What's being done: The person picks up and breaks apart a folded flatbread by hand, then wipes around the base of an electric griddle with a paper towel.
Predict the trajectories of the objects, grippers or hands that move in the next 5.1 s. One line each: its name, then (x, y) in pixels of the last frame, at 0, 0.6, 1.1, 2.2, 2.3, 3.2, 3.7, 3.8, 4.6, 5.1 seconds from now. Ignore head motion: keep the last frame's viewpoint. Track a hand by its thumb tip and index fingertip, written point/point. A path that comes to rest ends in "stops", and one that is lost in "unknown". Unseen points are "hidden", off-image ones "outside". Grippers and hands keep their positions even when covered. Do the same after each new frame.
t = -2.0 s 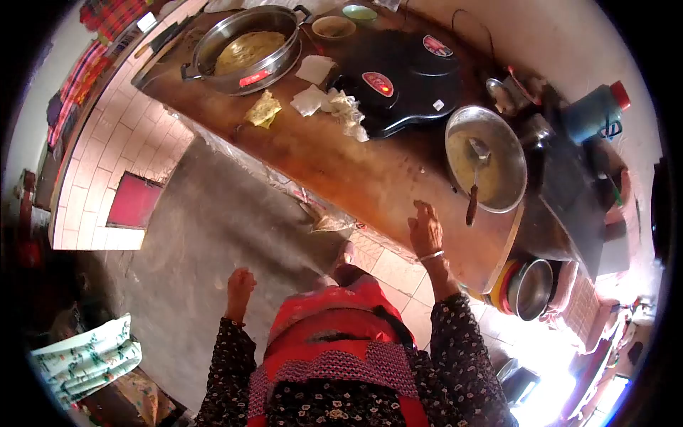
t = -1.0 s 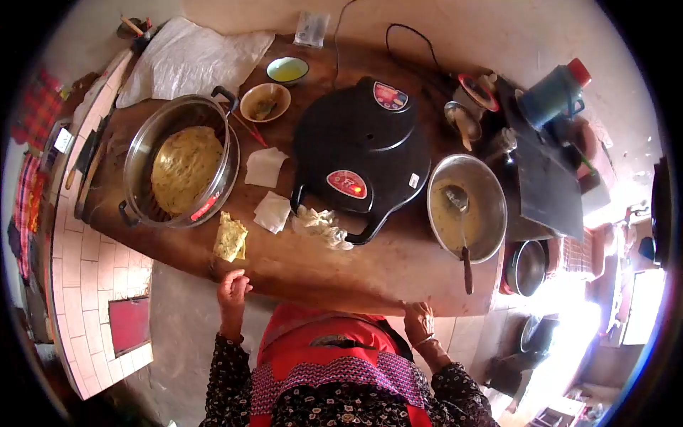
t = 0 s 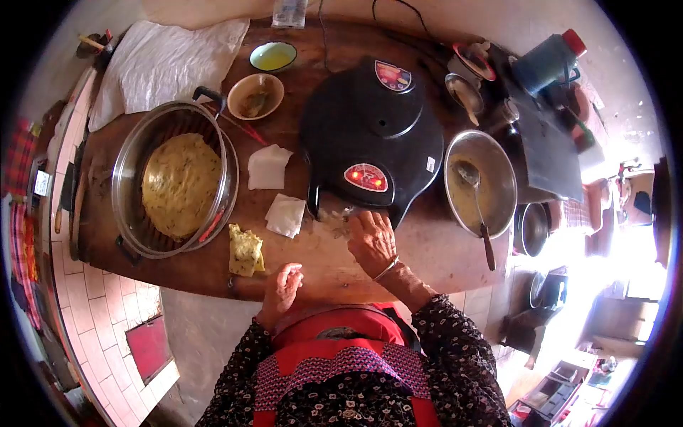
folded yellow flatbread: (245, 251) (245, 251) (245, 251) (263, 247) (272, 249) hidden hidden hidden (340, 389) (262, 272)
left hand: (299, 274)/(299, 266) (300, 278)/(299, 270) (274, 276)/(275, 271) (263, 265)/(243, 242) (277, 272)/(252, 242) (333, 415)/(309, 405) outside outside (280, 364)/(264, 346) (262, 290)/(250, 262)
right hand: (356, 232)/(353, 224) (362, 233)/(362, 230) (372, 258)/(372, 238) (337, 268)/(334, 239) (313, 274)/(313, 221) (405, 426)/(393, 386) (402, 404)/(399, 374) (399, 400)/(396, 371) (339, 359)/(340, 330) (277, 273)/(278, 250)

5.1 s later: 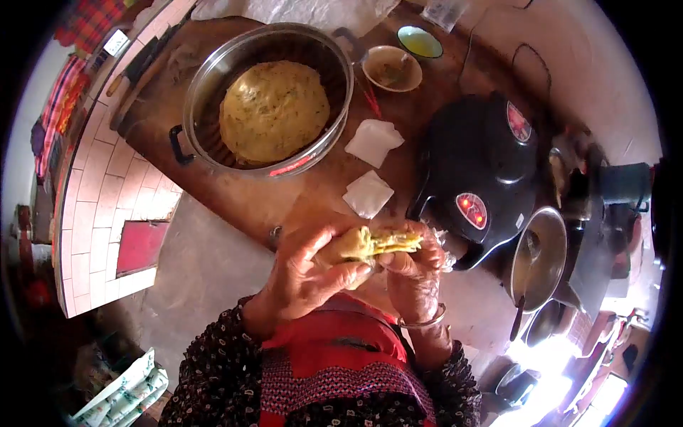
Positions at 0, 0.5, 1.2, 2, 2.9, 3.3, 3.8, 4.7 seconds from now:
folded yellow flatbread: (368, 247) (321, 241) (326, 215) stops
crumpled paper towel: (443, 246) (443, 246) (443, 246) (443, 246) (440, 248) (426, 237) (432, 246) (432, 246)
left hand: (360, 267)/(360, 230) (313, 249)/(315, 227) (323, 218)/(319, 210) (353, 258)/(351, 236) (423, 245)/(419, 218) (386, 251)/(392, 232) (395, 248)/(399, 231) (396, 246)/(395, 235)
right hand: (383, 256)/(390, 231) (347, 273)/(359, 239) (395, 307)/(406, 293) (462, 314)/(464, 311) (465, 290)/(472, 271) (441, 281)/(450, 258) (437, 298)/(438, 290) (444, 289)/(438, 292)

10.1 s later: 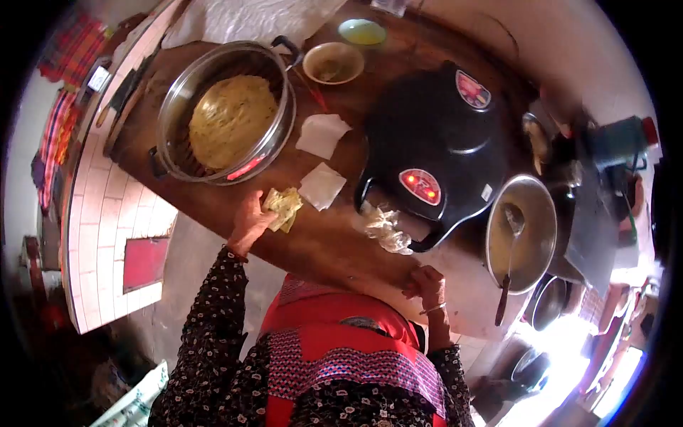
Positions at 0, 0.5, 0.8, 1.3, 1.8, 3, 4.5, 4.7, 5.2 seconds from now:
folded yellow flatbread: (283, 208) (283, 213) (283, 219) (329, 234) (395, 244) hidden (485, 419) (480, 366) (450, 251)
left hand: (273, 212)/(259, 191) (283, 222)/(278, 209) (282, 228)/(281, 213) (315, 244)/(317, 211) (382, 258)/(385, 221) (487, 392)/(509, 355) (490, 412)/(504, 421) (488, 419)/(519, 403) (432, 283)/(437, 226)
right hand: (414, 272)/(413, 275) (413, 271)/(412, 274) (414, 272)/(412, 274) (413, 272)/(412, 274) (417, 295)/(415, 286) outside/(528, 424) outside outside/(502, 411) (462, 270)/(475, 248)

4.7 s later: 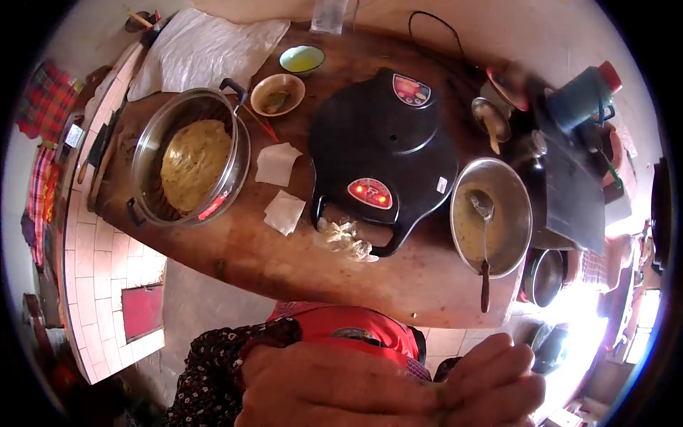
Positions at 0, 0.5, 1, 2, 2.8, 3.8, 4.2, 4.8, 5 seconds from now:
folded yellow flatbread: (414, 352) (379, 247) (351, 239) (274, 256) (268, 255) stops
left hand: (366, 401)/(427, 390) (368, 280)/(363, 226) (338, 259)/(335, 222) (270, 258)/(267, 247) (238, 250)/(229, 242) (232, 240)/(226, 230) stops
right hand: outside/(449, 400) (393, 262)/(403, 239) (368, 260)/(378, 211) (385, 301)/(388, 278) (385, 302)/(382, 270) (383, 300)/(386, 272) (383, 298)/(382, 279) (381, 300)/(382, 277) (383, 298)/(387, 274)

